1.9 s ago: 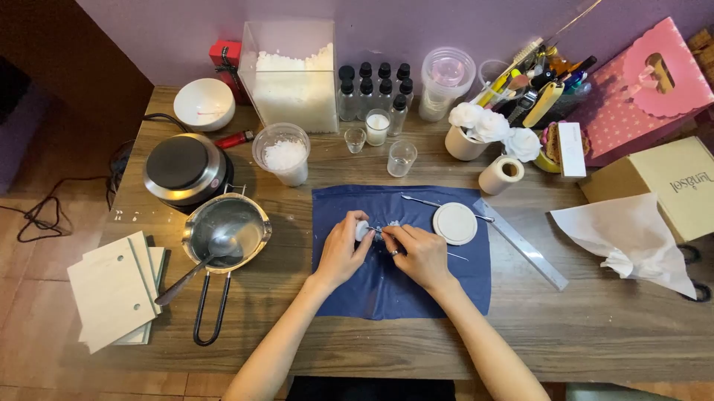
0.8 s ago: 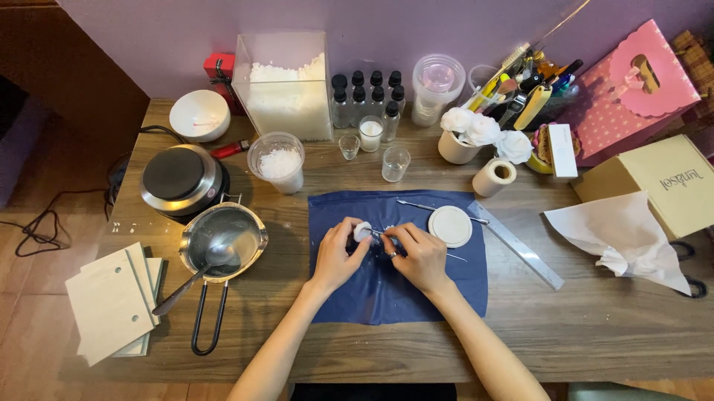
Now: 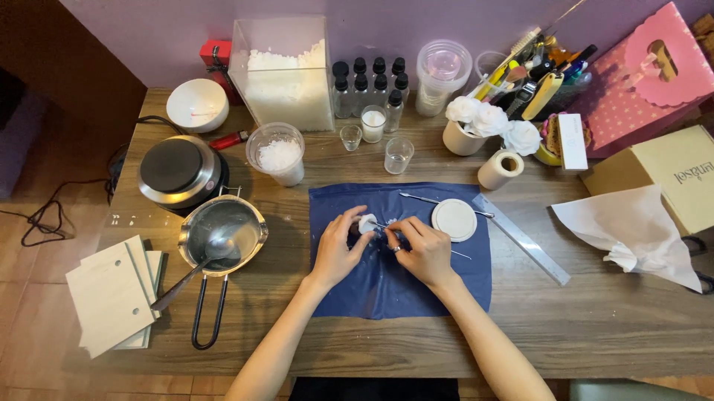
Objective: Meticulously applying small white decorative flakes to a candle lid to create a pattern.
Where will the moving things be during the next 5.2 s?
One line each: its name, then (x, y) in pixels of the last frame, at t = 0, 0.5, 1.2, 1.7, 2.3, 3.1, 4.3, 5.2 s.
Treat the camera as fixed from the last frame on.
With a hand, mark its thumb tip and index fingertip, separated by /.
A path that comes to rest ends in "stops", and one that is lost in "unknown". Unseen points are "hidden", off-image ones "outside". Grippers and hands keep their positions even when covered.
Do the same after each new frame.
left hand: (372, 233)/(365, 211) (370, 230)/(371, 212) (371, 229)/(365, 204) (362, 221)/(372, 204) (377, 239)/(372, 215) (376, 236)/(371, 220) (371, 229)/(370, 224) (375, 238)/(374, 233)

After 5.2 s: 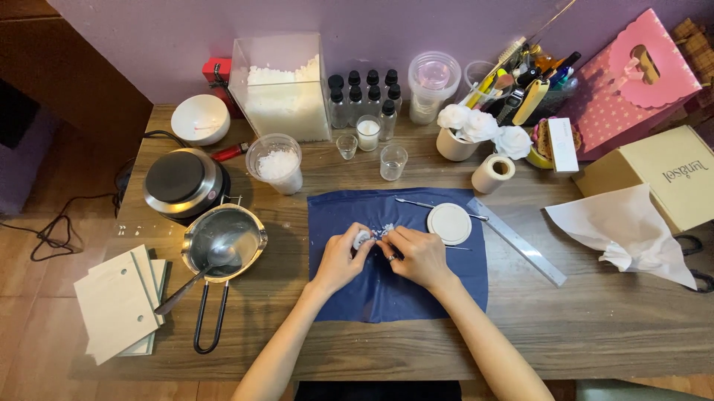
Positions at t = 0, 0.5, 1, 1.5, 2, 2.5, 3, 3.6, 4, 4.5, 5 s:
left hand: (372, 242)/(370, 238) (370, 236)/(372, 236) (368, 240)/(367, 250) (372, 243)/(367, 231) (371, 242)/(364, 242) (369, 243)/(361, 255) (363, 245)/(355, 224) (361, 243)/(359, 229) (370, 254)/(367, 237) stops
right hand: (384, 241)/(390, 247) (384, 238)/(390, 248) (382, 239)/(389, 252) (381, 240)/(387, 244) (383, 240)/(391, 251) (380, 241)/(391, 254) (389, 233)/(378, 228) (386, 234)/(388, 233) (376, 241)/(380, 248) stops

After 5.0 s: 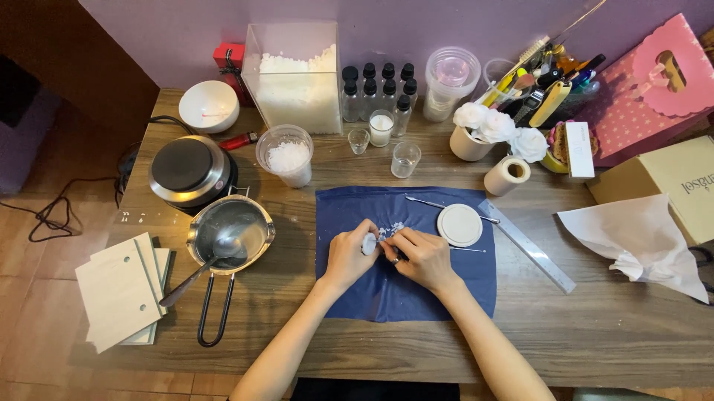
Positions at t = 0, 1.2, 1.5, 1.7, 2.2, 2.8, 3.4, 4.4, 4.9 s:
thin metal carving tool: (432, 244) (429, 241) (431, 244) (426, 250) (422, 245) (423, 249) (415, 262) (426, 243) (427, 244)
right hand: (387, 241)/(393, 246) (385, 238)/(394, 248) (385, 240)/(396, 252) (382, 250)/(391, 259) (381, 246)/(388, 251) (381, 243)/(389, 248) (373, 250)/(382, 258) (385, 239)/(390, 245) (385, 240)/(391, 247)

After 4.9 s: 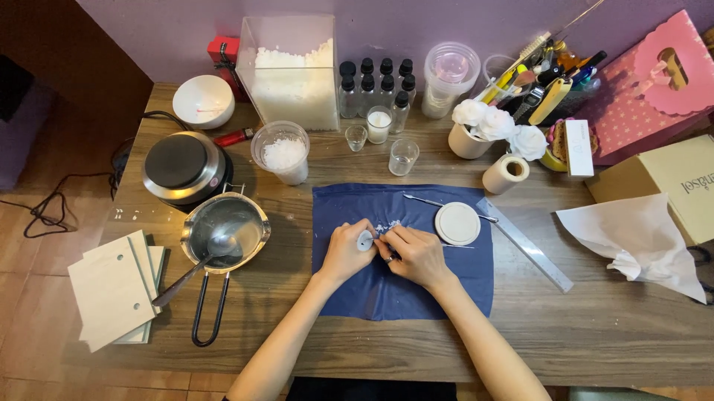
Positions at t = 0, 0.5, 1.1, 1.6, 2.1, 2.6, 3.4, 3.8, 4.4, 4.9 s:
small white cylindrical wax candle: (364, 241) (363, 242) (362, 242) (365, 235) (357, 231) (362, 235) (364, 228) (371, 227) (370, 237) (372, 242)
thin metal carving tool: (424, 243) (422, 245) (417, 254) (438, 241) (435, 237) (440, 239) (434, 243) (424, 244) (422, 252) (431, 253)
left hand: (376, 245)/(372, 238) (372, 248)/(370, 241) (372, 248)/(369, 241) (377, 238)/(370, 230) (374, 232)/(366, 226) (382, 237)/(372, 232) (369, 227)/(375, 217) (375, 233)/(369, 203) (380, 240)/(374, 230) (379, 245)/(380, 238)
right hand: (382, 239)/(388, 246) (378, 243)/(387, 251) (374, 252)/(384, 258) (391, 238)/(409, 238) (392, 232)/(408, 233) (397, 235)/(413, 238) (390, 232)/(398, 237) (386, 235)/(388, 235) (389, 246)/(390, 244) (389, 246)/(386, 246)

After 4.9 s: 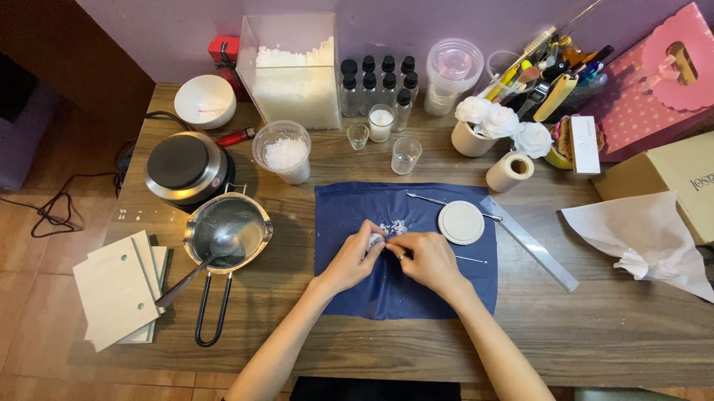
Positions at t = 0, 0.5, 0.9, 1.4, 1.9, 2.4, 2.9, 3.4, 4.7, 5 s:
small white cylindrical wax candle: (375, 242) (371, 234) (369, 236) (372, 238) (370, 234) (361, 228) (372, 244) stops
left hand: (382, 244)/(382, 238) (380, 235)/(381, 232) (381, 239)/(381, 238) (383, 240)/(384, 242) (375, 234)/(377, 231) (370, 235)/(372, 222) (384, 251)/(381, 238) (381, 253)/(376, 240) (380, 247)/(379, 235) (382, 247)/(380, 228)
right hand: (392, 246)/(389, 246) (408, 248)/(388, 233) (409, 250)/(385, 233) (404, 239)/(387, 234) (397, 232)/(395, 229) (393, 234)/(389, 228) (386, 240)/(389, 242) (384, 244)/(393, 254) (387, 239)/(391, 244) (386, 239)/(390, 246)

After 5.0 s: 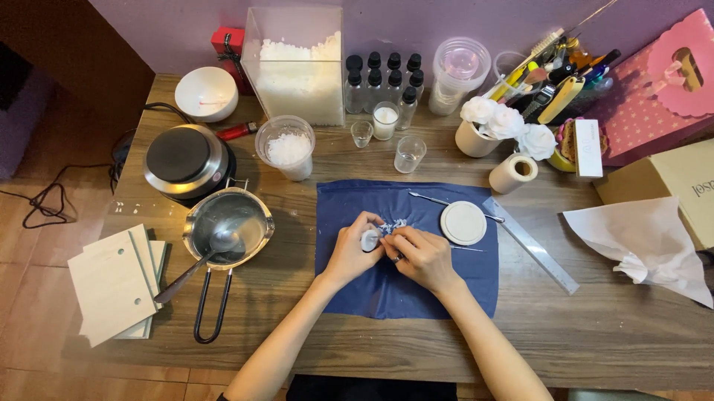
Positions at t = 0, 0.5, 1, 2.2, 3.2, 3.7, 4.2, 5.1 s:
thin metal carving tool: (430, 243) (430, 247) (427, 253) (438, 240) (435, 242) (440, 245) (439, 245) (427, 258)
left hand: (383, 246)/(383, 226) (380, 250)/(378, 231) (373, 253)/(377, 229) (372, 234)/(366, 222) (377, 231)/(375, 234) (376, 234)/(369, 231) (383, 240)/(371, 216) (387, 245)/(384, 233)
right hand: (388, 237)/(393, 245) (383, 239)/(393, 254) (379, 250)/(391, 261) (395, 233)/(395, 236) (397, 232)/(396, 232) (394, 232)/(402, 237) (398, 231)/(392, 228) (392, 251)/(390, 258)

